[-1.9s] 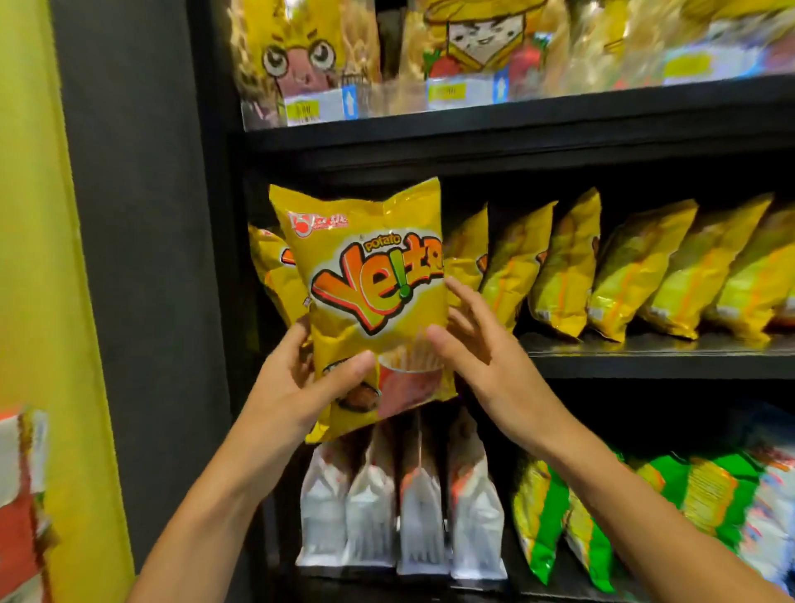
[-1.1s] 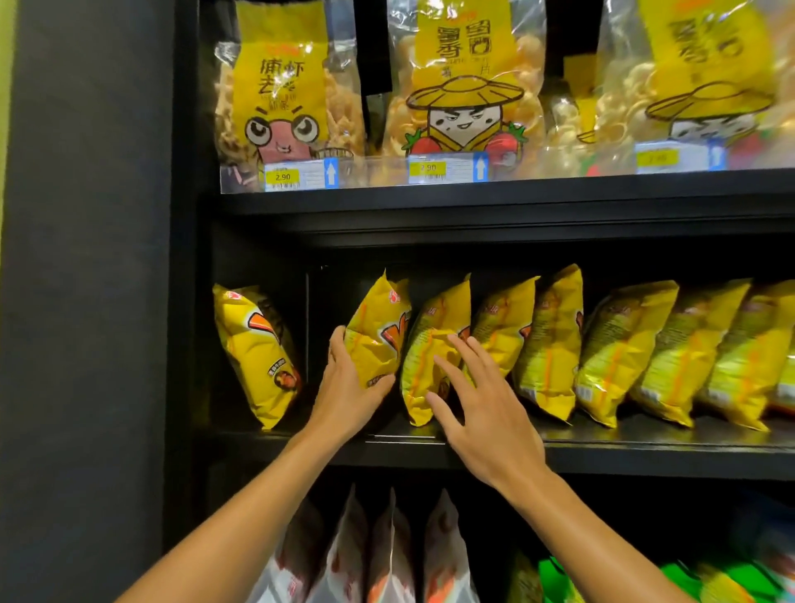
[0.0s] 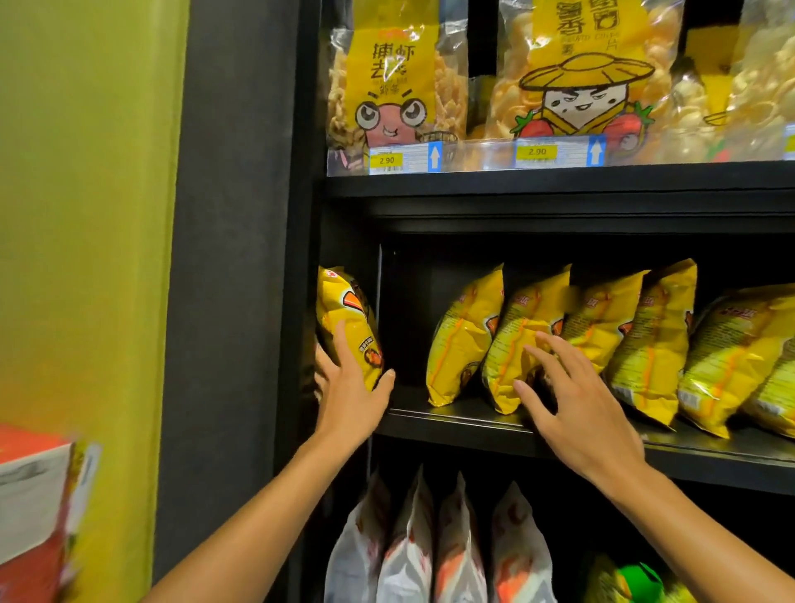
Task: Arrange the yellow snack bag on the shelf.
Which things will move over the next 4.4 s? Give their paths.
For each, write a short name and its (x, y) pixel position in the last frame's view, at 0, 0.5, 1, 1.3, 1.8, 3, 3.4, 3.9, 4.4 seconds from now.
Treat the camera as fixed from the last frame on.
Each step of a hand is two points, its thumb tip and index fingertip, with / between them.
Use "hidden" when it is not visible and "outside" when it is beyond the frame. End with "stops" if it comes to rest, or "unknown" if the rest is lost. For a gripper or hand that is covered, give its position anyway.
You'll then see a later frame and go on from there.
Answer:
yellow potato snack bag: (349, 323) (368, 304) (446, 312) (514, 452) outside outside outside outside outside
left hand: (391, 373)/(336, 319) (385, 350)/(341, 290) (419, 384)/(373, 294) (464, 528)/(410, 397) outside/(462, 598) outside outside outside outside
right hand: (518, 383)/(528, 343) (518, 380)/(528, 344) (538, 376)/(539, 336) (556, 434)/(550, 360) outside/(555, 593) outside outside outside outside

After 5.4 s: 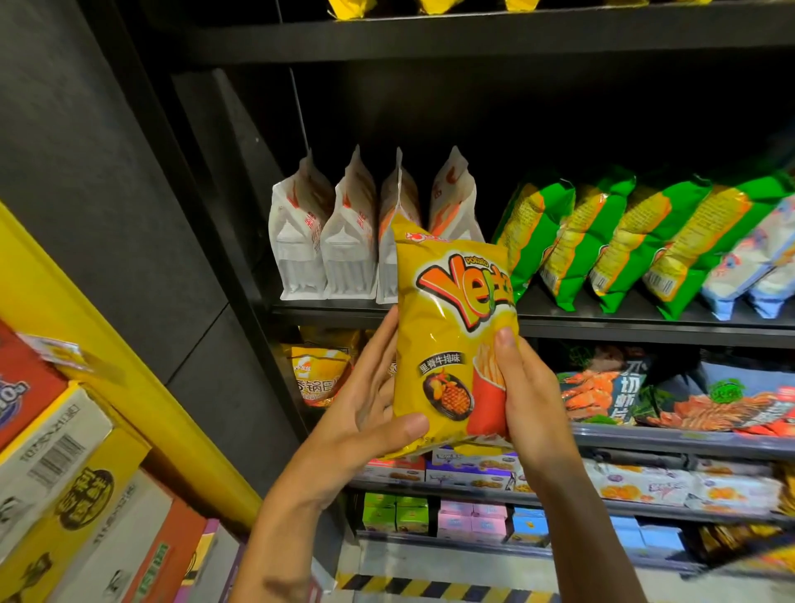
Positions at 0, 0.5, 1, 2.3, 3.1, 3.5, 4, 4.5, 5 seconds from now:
yellow potato snack bag: (455, 338) (394, 284) (400, 283) (418, 118) outside outside outside outside outside
left hand: (437, 419)/(401, 315) (377, 340)/(357, 296) (386, 338)/(353, 288) (381, 186)/(366, 125) outside outside outside outside outside
right hand: (500, 331)/(469, 325) (491, 336)/(485, 290) (480, 348)/(478, 324) (475, 98)/(456, 73) outside outside outside/(448, 17) outside/(446, 13) outside/(438, 17)

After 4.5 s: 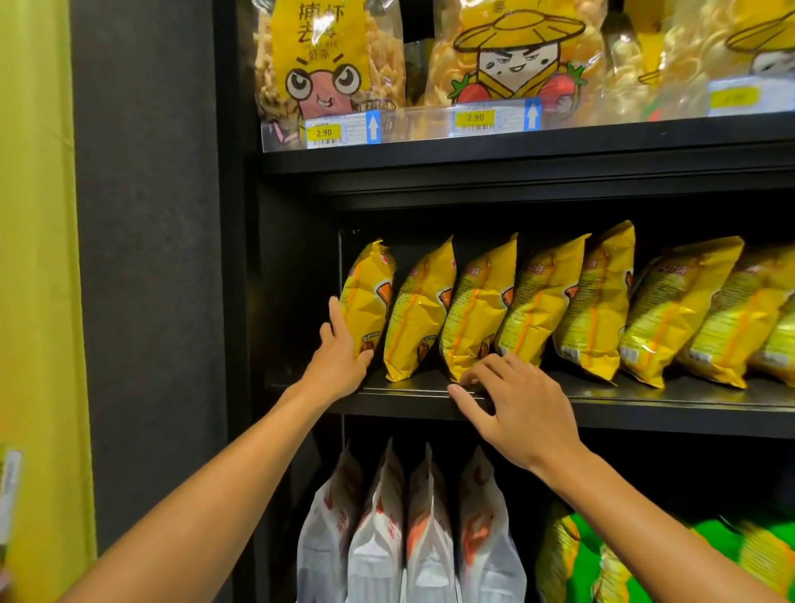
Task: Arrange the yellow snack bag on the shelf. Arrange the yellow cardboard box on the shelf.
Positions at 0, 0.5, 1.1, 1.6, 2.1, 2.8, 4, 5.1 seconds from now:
yellow potato snack bag: (365, 301) (361, 308) (391, 320) hidden hidden hidden hidden hidden
left hand: (372, 351)/(329, 295) (369, 362)/(332, 303) (663, 520)/(651, 435) outside unknown
right hand: (456, 385)/(471, 387) (456, 387)/(466, 389) (788, 535)/(751, 470) unknown

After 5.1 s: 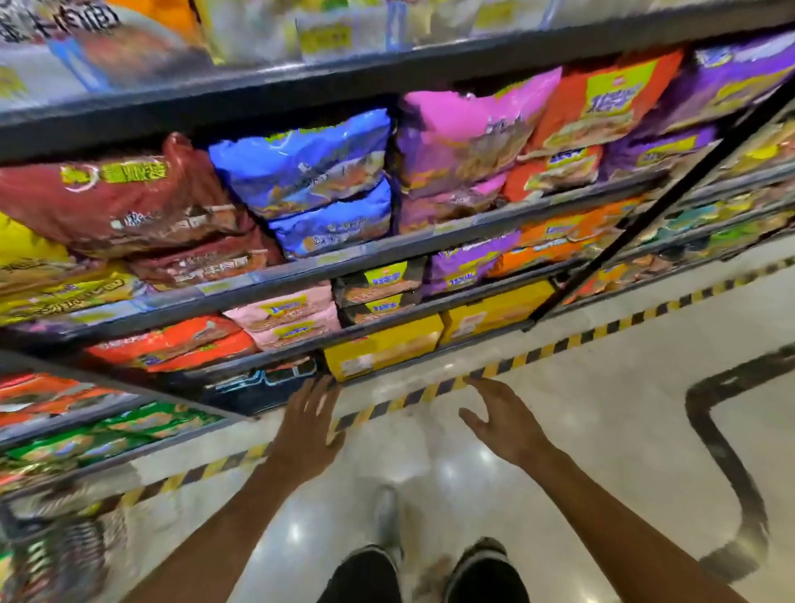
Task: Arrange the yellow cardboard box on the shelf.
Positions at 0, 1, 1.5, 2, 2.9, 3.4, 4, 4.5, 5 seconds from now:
yellow Panpan cardboard box: (384, 346) (384, 346) (384, 337) (404, 387) (414, 422) (414, 424) (427, 458) stops
left hand: (341, 437)/(333, 403) (364, 388)/(336, 374) (353, 372)/(338, 365) (368, 429)/(354, 421) (371, 443)/(354, 439) (373, 447)/(357, 439) (400, 509)/(376, 485) (379, 525)/(378, 502) (406, 504)/(376, 479)
right hand: (463, 411)/(470, 378) (432, 356)/(441, 331) (424, 346)/(431, 331) (451, 401)/(458, 386) (455, 407)/(461, 386) (458, 412)/(460, 390) (478, 475)/(471, 434) (489, 463)/(478, 440) (471, 448)/(467, 423)

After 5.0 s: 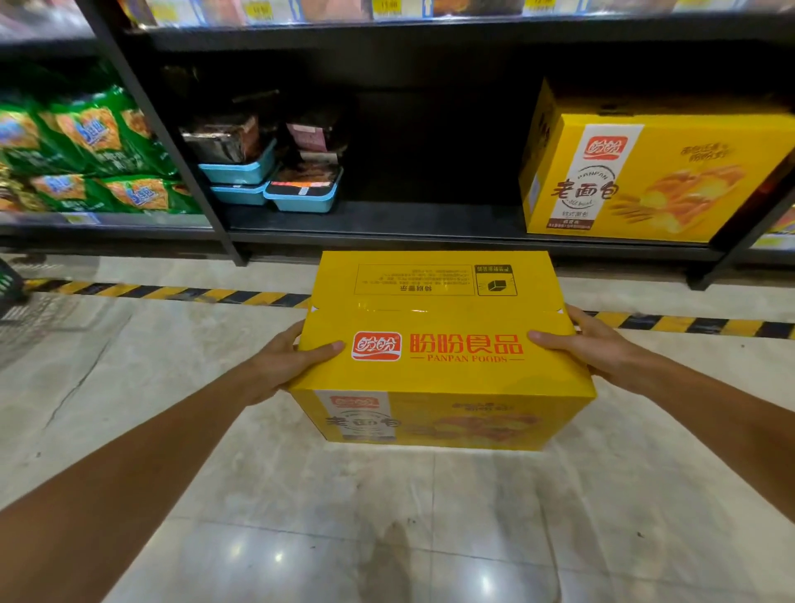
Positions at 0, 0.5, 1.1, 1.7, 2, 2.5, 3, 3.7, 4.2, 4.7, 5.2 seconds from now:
yellow Panpan cardboard box: (441, 348) (444, 294) (446, 293) (444, 278) (440, 295) (443, 297) (444, 288) (442, 306) (441, 315) stops
left hand: (346, 343)/(326, 319) (347, 336)/(323, 290) (341, 339)/(319, 290) (339, 305)/(331, 291) (346, 306)/(336, 286) (348, 346)/(338, 324) (322, 288)/(314, 275) (329, 296)/(329, 299) (336, 353)/(327, 317) (328, 268)/(328, 263) (325, 276)/(325, 264)
right hand: (533, 333)/(541, 304) (539, 321)/(559, 267) (541, 322)/(560, 266) (535, 292)/(551, 265) (538, 293)/(542, 275) (519, 347)/(529, 336) (558, 292)/(571, 270) (548, 303)/(546, 329) (537, 344)/(547, 321) (553, 274)/(556, 253) (556, 280)/(563, 253)

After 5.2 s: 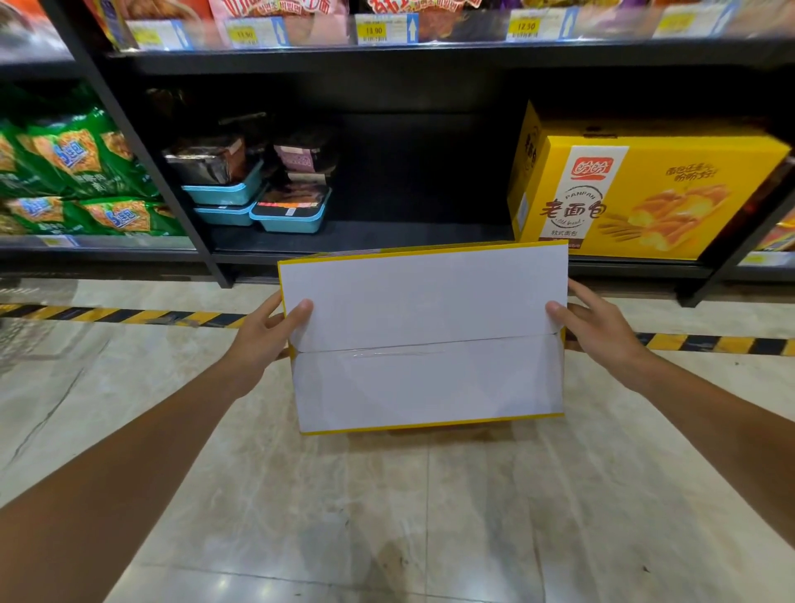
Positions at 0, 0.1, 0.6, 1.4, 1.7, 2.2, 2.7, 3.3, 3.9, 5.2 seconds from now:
yellow Panpan cardboard box: (426, 337) (427, 340) (426, 342) (434, 378) (436, 366) (427, 331) (411, 341) (369, 356) (412, 349) (432, 328)
left hand: (309, 302)/(310, 288) (310, 312)/(309, 291) (313, 348)/(299, 297) (325, 341)/(319, 349) (329, 332)/(315, 332) (326, 360)/(309, 329) (322, 383)/(292, 354) (395, 482)/(353, 407) (357, 458)/(348, 389) (358, 321)/(349, 293)
right hand: (548, 303)/(554, 275) (551, 308)/(555, 276) (551, 346)/(554, 283) (536, 329)/(538, 332) (525, 323)/(529, 317) (518, 381)/(540, 316) (494, 415)/(526, 342) (482, 397)/(503, 352) (482, 445)/(500, 404) (512, 309)/(514, 284)

